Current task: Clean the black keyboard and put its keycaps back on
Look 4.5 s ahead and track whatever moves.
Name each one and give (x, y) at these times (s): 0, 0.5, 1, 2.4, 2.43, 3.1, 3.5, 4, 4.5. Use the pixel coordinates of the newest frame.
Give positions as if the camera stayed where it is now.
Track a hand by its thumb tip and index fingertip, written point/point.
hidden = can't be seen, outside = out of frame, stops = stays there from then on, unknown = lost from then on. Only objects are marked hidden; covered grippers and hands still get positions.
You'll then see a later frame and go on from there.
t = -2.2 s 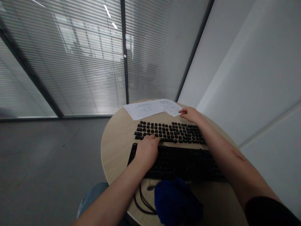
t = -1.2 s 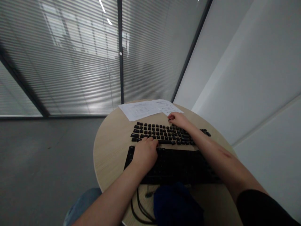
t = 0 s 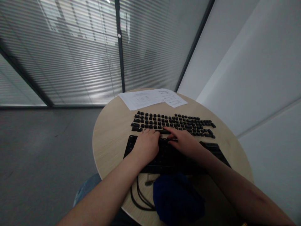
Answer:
black keycap: (176, 115) (176, 115) (176, 115) (177, 116) (177, 119) (173, 139) stops
left hand: (154, 139)/(158, 139) (155, 138)/(158, 138) (156, 138)/(160, 137) (157, 135)/(162, 129) (156, 134)/(161, 128) (155, 136)/(159, 128) (156, 136)/(159, 130) (156, 139)/(159, 137) (159, 140)/(162, 140)
right hand: (171, 142)/(162, 129) (170, 142)/(162, 129) (173, 139)/(166, 125) (178, 120)/(174, 113) (179, 123)/(174, 114) (176, 142)/(167, 130) (176, 141)/(167, 130) (177, 142)/(167, 129) (176, 141)/(167, 126)

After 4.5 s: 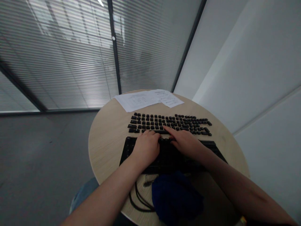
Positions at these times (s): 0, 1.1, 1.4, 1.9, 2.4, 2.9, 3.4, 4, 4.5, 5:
black keycap: (176, 116) (176, 116) (176, 116) (176, 116) (176, 116) (174, 114) (178, 138) (177, 139) stops
left hand: (156, 141)/(159, 140) (156, 136)/(158, 137) (158, 136)/(160, 137) (168, 143)/(170, 146) (169, 145)/(169, 147) (170, 145)/(170, 147) (169, 146)/(170, 148) (169, 144)/(168, 142) stops
right hand: (174, 141)/(164, 127) (172, 140)/(161, 121) (173, 143)/(162, 122) (187, 117)/(184, 113) (179, 114)/(175, 112) (177, 114)/(172, 110) (181, 141)/(174, 128) (180, 141)/(173, 125) (180, 141)/(171, 126) (179, 142)/(170, 124)

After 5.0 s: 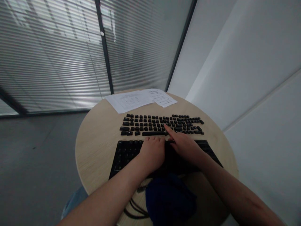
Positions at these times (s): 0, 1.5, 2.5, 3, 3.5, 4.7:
black keycap: (174, 116) (174, 116) (170, 114) (176, 137) (173, 141) hidden
left hand: (162, 147)/(163, 144) (167, 137)/(165, 140) (164, 138)/(162, 142) (165, 142)/(163, 142) stops
right hand: (173, 143)/(164, 125) (187, 114)/(184, 113) (172, 114)/(169, 113) (179, 139)/(172, 130) (176, 143)/(168, 132) (183, 117)/(179, 115)

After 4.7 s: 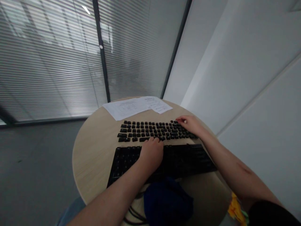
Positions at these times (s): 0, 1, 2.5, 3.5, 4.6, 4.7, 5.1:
black keycap: (172, 121) (175, 134) hidden hidden hidden hidden hidden
black keycap: (175, 121) (175, 121) (175, 121) (174, 121) (178, 145) stops
left hand: (160, 147)/(160, 149) (160, 147)/(161, 149) (175, 156)/(175, 146) (177, 159)/(173, 145) (175, 158)/(169, 143) stops
right hand: (179, 122)/(175, 121) (177, 137)/(175, 135) (186, 121)/(183, 120) (175, 121)/(173, 120) (181, 147)/(176, 145) stops

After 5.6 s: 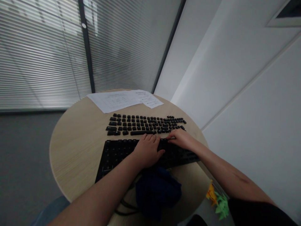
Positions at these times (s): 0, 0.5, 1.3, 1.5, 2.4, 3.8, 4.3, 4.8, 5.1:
black keycap: (168, 117) (168, 117) (168, 117) (167, 116) (172, 138) hidden hidden hidden hidden
black keycap: (171, 117) (171, 117) (171, 117) (171, 117) (171, 117) (171, 117) (170, 117) (174, 125) (177, 137)
left hand: (165, 150)/(161, 138) (164, 150)/(160, 138) (170, 155)/(168, 142) (170, 155)/(168, 142) (167, 158)/(167, 147) stops
right hand: (169, 141)/(166, 140) (169, 141)/(167, 142) (170, 117)/(168, 114) (169, 118)/(167, 116) (174, 140)/(171, 138) (173, 115)/(171, 115) (168, 116)/(168, 113) (176, 126)/(174, 125) (179, 139)/(176, 136)

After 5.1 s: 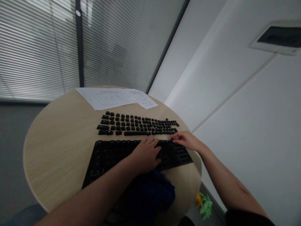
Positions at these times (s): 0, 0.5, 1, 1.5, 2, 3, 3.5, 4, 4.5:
black keycap: (167, 119) (167, 119) (167, 119) (167, 119) (166, 118) (173, 140) stops
right hand: (173, 141)/(171, 139) (170, 142)/(168, 141) (169, 143)/(167, 143) (172, 119)/(170, 119) (165, 117)/(166, 116) (173, 141)/(171, 140) (173, 141)/(171, 142) stops

